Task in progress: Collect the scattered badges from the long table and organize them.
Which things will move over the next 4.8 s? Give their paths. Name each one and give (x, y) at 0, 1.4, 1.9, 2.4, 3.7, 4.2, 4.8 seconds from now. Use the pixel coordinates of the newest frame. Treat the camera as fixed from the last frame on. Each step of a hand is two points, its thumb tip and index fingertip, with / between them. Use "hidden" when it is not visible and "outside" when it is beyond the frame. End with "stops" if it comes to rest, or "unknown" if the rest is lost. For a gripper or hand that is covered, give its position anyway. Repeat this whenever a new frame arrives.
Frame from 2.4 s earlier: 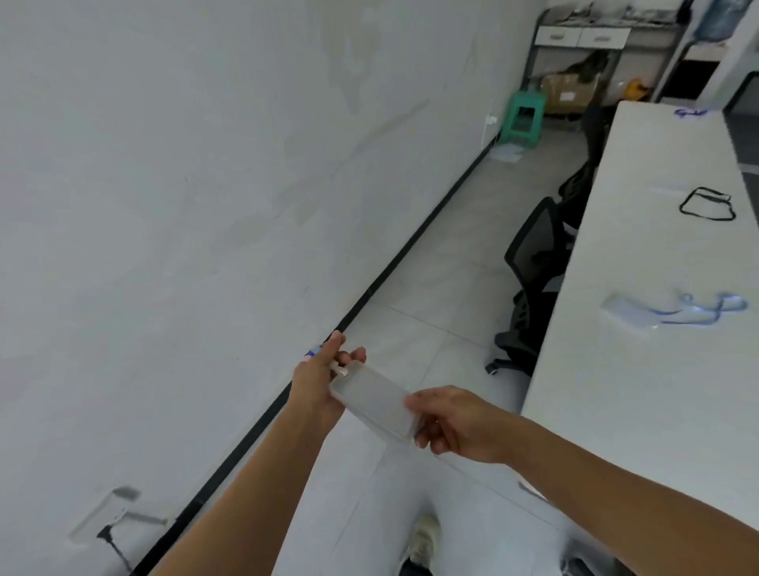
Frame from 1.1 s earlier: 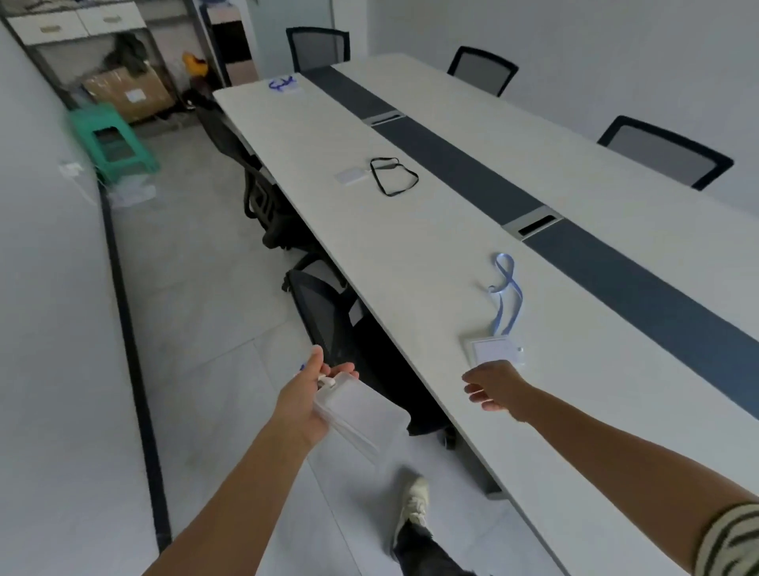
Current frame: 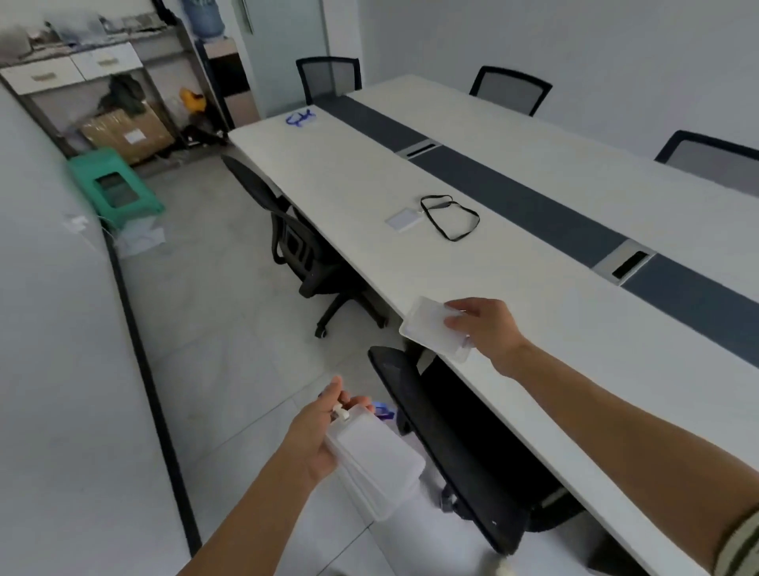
stack of clear badge holders with lanyards: (375, 461) (251, 249) (279, 191) (308, 184) (192, 170) (190, 167) (202, 164)
badge with light blue lanyard: (435, 329) (253, 243) hidden hidden hidden hidden hidden
badge with black lanyard: (404, 219) (404, 219) (404, 219) (407, 221) (223, 135) (211, 133) (236, 181)
left hand: (345, 379)/(347, 404) (230, 216)/(240, 223) (273, 154)/(276, 164) (310, 154)/(310, 161) (192, 143)/(200, 147) (191, 144)/(196, 146) (209, 138)/(215, 141)
right hand: (450, 323)/(443, 311) (253, 231)/(260, 252) (325, 189)/(324, 202) (391, 208)/(399, 216) (207, 114)/(207, 115) (189, 108)/(190, 113) (208, 152)/(216, 154)

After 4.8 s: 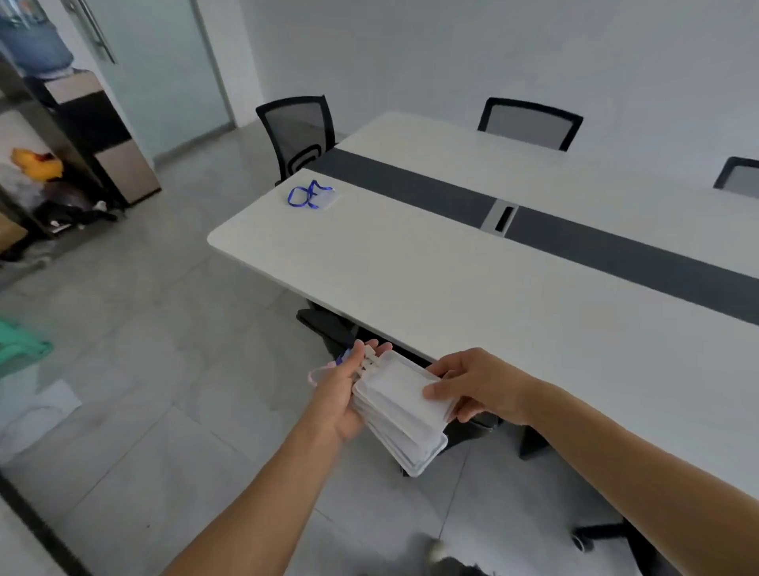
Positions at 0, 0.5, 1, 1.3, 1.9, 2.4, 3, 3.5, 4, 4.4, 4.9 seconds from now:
stack of clear badge holders with lanyards: (400, 416) (503, 499) outside outside (107, 443) (94, 291) (158, 205) (231, 174) (239, 175) (214, 177) (95, 170)
badge with black lanyard: (406, 390) (490, 462) hidden hidden hidden hidden hidden hidden hidden hidden hidden
badge with dark blue lanyard: (318, 197) (318, 197) (318, 197) (318, 197) (318, 197) (318, 197) (318, 197) (318, 197) (319, 198) (283, 156) (160, 135)
left hand: (367, 342)/(381, 346) (454, 405)/(465, 407) (344, 509)/(365, 527) (162, 526)/outside (36, 391)/(51, 405) (39, 262)/(43, 273) (139, 171)/(136, 177) (229, 148)/(224, 151) (237, 155)/(234, 155) (212, 155)/(207, 156) (89, 146)/(81, 148)
right hand: (424, 395)/(420, 384) (539, 499)/(534, 491) outside outside (133, 434)/(135, 435) (106, 275)/(114, 287) (226, 194)/(234, 204) (317, 188)/(332, 190) (321, 196)/(340, 182) (283, 144)/(283, 146) (162, 136)/(156, 125)

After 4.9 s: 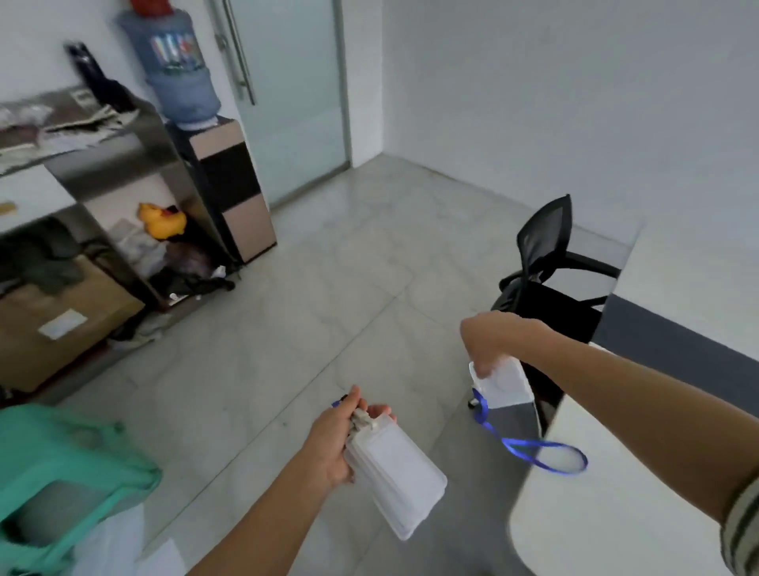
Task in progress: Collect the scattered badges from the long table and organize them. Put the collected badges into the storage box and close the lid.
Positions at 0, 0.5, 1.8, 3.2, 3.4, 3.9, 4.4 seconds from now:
stack of clear badge holders with lanyards: (394, 474) (292, 399) (73, 181) outside outside outside outside
badge with dark blue lanyard: (502, 385) (334, 305) (72, 174) hidden hidden hidden hidden
left hand: (362, 389)/(362, 414) (266, 339)/(263, 353) (26, 164)/(49, 165) outside outside outside outside
right hand: (487, 371)/(488, 357) (305, 297)/(342, 290) (74, 161)/(85, 184) outside outside outside outside

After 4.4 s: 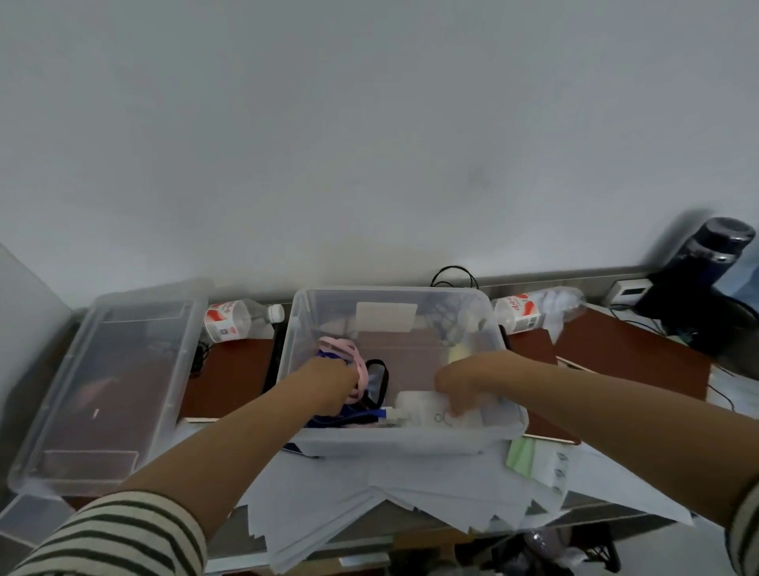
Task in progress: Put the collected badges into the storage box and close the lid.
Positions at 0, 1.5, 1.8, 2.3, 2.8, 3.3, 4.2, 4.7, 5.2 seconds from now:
left hand: (337, 399)/(349, 378) outside unknown

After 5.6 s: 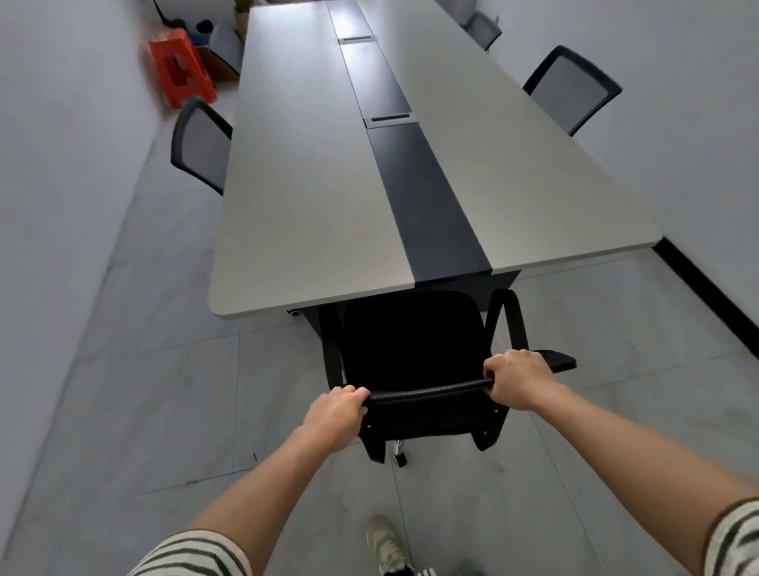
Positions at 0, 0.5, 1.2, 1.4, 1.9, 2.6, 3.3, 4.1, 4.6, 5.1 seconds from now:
black mesh office chair: (421, 378) (429, 370) (384, 337) stops
black mesh office chair: (202, 145) (202, 145) (202, 145) (202, 145) (202, 145) (183, 164) (209, 152) (177, 158) (126, 166) (112, 171)
left hand: (365, 398)/(368, 387) (342, 418)/(340, 407) (91, 435)/(90, 427) outside outside/(1, 289) (51, 160)/(59, 162) (175, 116)/(193, 111) (147, 127)/(160, 133) (97, 137)/(113, 141) (106, 116)/(117, 121)
right hand: (490, 382)/(488, 384) (490, 381)/(488, 363) (221, 329)/(230, 320) (154, 321)/(167, 311) (130, 234)/(142, 232) (139, 130)/(157, 127) (184, 161)/(203, 161) (131, 162)/(155, 161) (66, 169)/(98, 165) (79, 170)/(105, 185)

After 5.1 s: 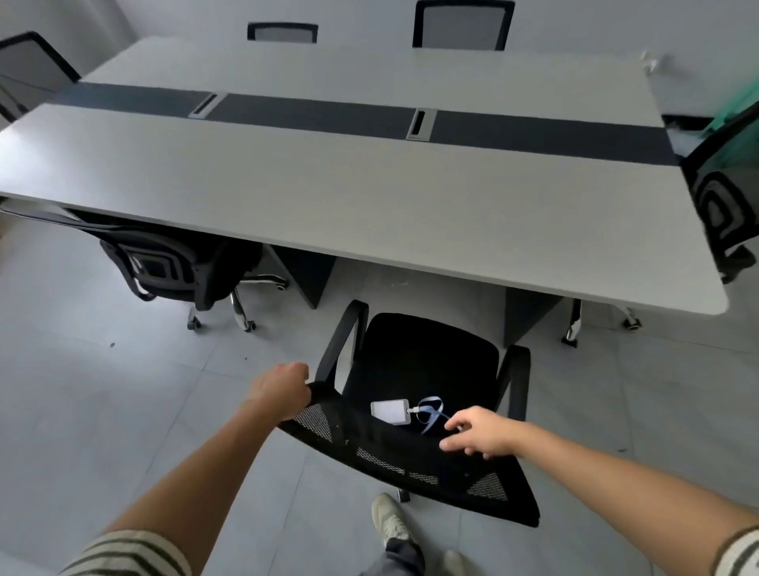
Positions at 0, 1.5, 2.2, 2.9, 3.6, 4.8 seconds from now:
black mesh office chair: (409, 416) (408, 405) (426, 427) (437, 459) (424, 437) (421, 263)
badge with light blue lanyard: (393, 412) (407, 374) (405, 384) (383, 472) (272, 439) (346, 244)
left hand: (300, 383)/(305, 376) (323, 388)/(323, 390) (362, 425)/(361, 404) (373, 399)/(386, 392) (280, 388)/(284, 397) (339, 250)/(331, 251)
right hand: (440, 449)/(446, 429) (428, 403)/(428, 410) (423, 359)/(414, 365) (464, 377)/(461, 378) (437, 491)/(446, 458) (425, 272)/(436, 281)

